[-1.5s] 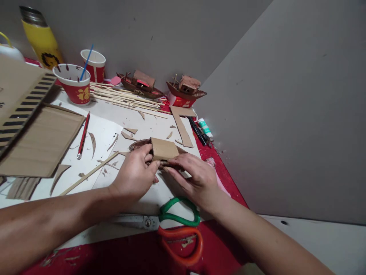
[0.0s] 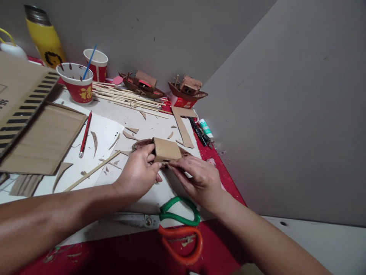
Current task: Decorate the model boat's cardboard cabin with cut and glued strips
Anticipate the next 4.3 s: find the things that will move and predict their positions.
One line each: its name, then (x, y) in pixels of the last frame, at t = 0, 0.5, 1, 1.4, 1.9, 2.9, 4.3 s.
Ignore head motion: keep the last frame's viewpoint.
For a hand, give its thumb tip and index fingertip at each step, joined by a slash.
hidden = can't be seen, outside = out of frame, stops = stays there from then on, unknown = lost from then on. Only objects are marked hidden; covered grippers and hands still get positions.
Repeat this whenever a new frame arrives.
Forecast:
short wooden stick piece: hidden hidden hidden hidden hidden (129, 127) (193, 215)
left hand: (162, 164)/(167, 148) (161, 164)/(167, 150) (163, 161)/(166, 147) (156, 153)/(153, 136) (143, 140)/(132, 124) (136, 135)/(130, 131) (199, 210)/(187, 215)
right hand: (172, 167)/(169, 169) (172, 168)/(168, 169) (176, 168)/(171, 160) (210, 182)/(208, 174) (209, 178)/(202, 171) (199, 181)/(192, 173) (196, 232)/(181, 239)

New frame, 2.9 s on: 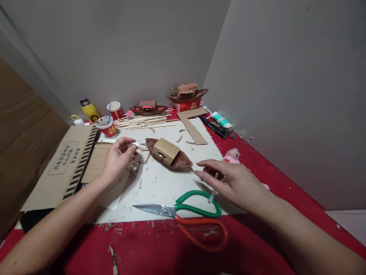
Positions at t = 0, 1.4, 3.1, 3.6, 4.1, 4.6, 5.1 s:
short wooden stick piece: (135, 144) (185, 195) (180, 195) (179, 194) (179, 194) (162, 185) (151, 175)
left hand: (140, 148)/(137, 147) (184, 188)/(181, 195) (174, 204)/(173, 216) (175, 202)/(173, 214) (171, 204)/(172, 213) (162, 187)/(159, 204) (149, 176)/(156, 190)
right hand: (199, 172)/(196, 167) (186, 206)/(182, 215) unknown

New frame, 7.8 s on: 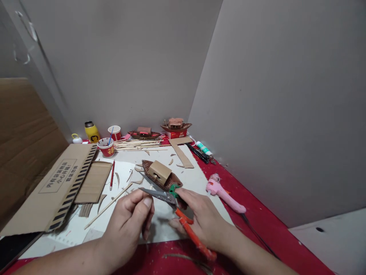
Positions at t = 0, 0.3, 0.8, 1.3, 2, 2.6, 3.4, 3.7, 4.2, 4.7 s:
scissors with green and orange handles: (173, 202) (176, 204) (182, 201) (177, 202) (178, 205) (181, 201) (180, 204) (183, 195) (182, 196) (177, 195)
short wooden stick piece: (149, 196) (150, 196) (149, 191) (152, 193) (150, 194) (151, 189) (152, 193) (146, 181) (146, 178) (152, 186)
left hand: (154, 195)/(151, 220) (151, 197)/(146, 225) (148, 196)/(147, 220) (153, 196)/(158, 216) (154, 196)/(155, 211) (153, 192)/(155, 203) (153, 195)/(153, 210) (148, 181)/(151, 183) (148, 180)/(152, 177) (155, 191)/(152, 187)
right hand: (170, 218)/(177, 208) (174, 222)/(185, 217) (176, 219)/(193, 215) (171, 222)/(183, 213) (174, 223)/(187, 215) (173, 221)/(185, 211) (175, 220)/(191, 216) (178, 216)/(191, 213) (179, 214)/(191, 210) (172, 209)/(180, 196)

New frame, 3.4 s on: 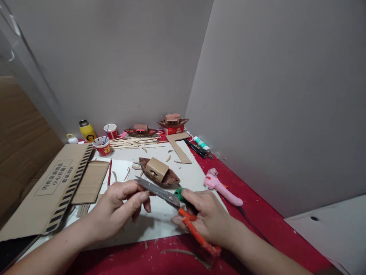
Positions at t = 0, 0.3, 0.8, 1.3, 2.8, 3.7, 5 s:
scissors with green and orange handles: (176, 202) (179, 193) (178, 193) (173, 192) (173, 190) (173, 195) (174, 201)
short wooden stick piece: (147, 192) (141, 179) (141, 177) (147, 185) (147, 181) (148, 185) (150, 195)
left hand: (148, 193)/(149, 209) (142, 180)/(146, 181) (142, 179)/(147, 175) (149, 189)/(148, 185) (150, 188)/(147, 186) (156, 194)/(151, 195) (155, 207)/(155, 211)
right hand: (172, 217)/(188, 212) (175, 212)/(187, 209) (176, 211)/(188, 206) (169, 206)/(177, 193) (168, 204)/(177, 187) (169, 206)/(180, 200) (170, 213)/(181, 202)

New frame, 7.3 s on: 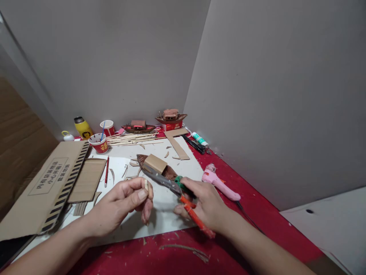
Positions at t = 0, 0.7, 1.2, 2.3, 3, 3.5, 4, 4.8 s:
scissors with green and orange handles: (177, 189) (173, 189) (177, 189) (173, 192) (176, 196) (175, 182) (179, 185) (182, 180)
short wooden stick piece: (146, 186) (148, 185) (146, 184) (146, 192) (148, 190) (165, 211) (165, 204) (167, 203)
left hand: (149, 191)/(150, 204) (151, 194)/(151, 210) (148, 189)/(150, 203) (149, 190)/(149, 206) (148, 194)/(148, 208) (168, 215)/(157, 224) (167, 207)/(162, 223) (168, 210)/(166, 223)
right hand: (168, 209)/(180, 197) (170, 202)/(181, 193) (168, 205)/(181, 197) (168, 207)/(181, 199) (172, 210)/(190, 206) (167, 221)/(171, 203) (165, 213)/(171, 200) (167, 206)/(170, 196)

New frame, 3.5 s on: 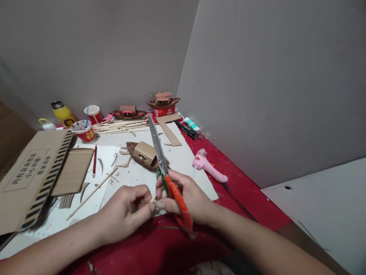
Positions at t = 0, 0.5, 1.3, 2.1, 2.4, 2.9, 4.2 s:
scissors with green and orange handles: (164, 170) (168, 173) (171, 167) (172, 164) (168, 169) (144, 201) (141, 195)
short wooden stick piece: (153, 199) (154, 192) (156, 191) (153, 187) (155, 192) (105, 166) (162, 163)
left hand: (156, 203)/(145, 213) (156, 196)/(151, 211) (157, 198)/(155, 210) (153, 187)/(157, 200) (157, 192)/(155, 206) (101, 168)/(109, 182) (124, 138)/(128, 140)
right hand: (155, 210)/(160, 191) (153, 202)/(160, 188) (156, 195)/(160, 184) (156, 190)/(161, 181) (154, 195)/(160, 182) (155, 209)/(158, 206) (164, 160)/(166, 165)

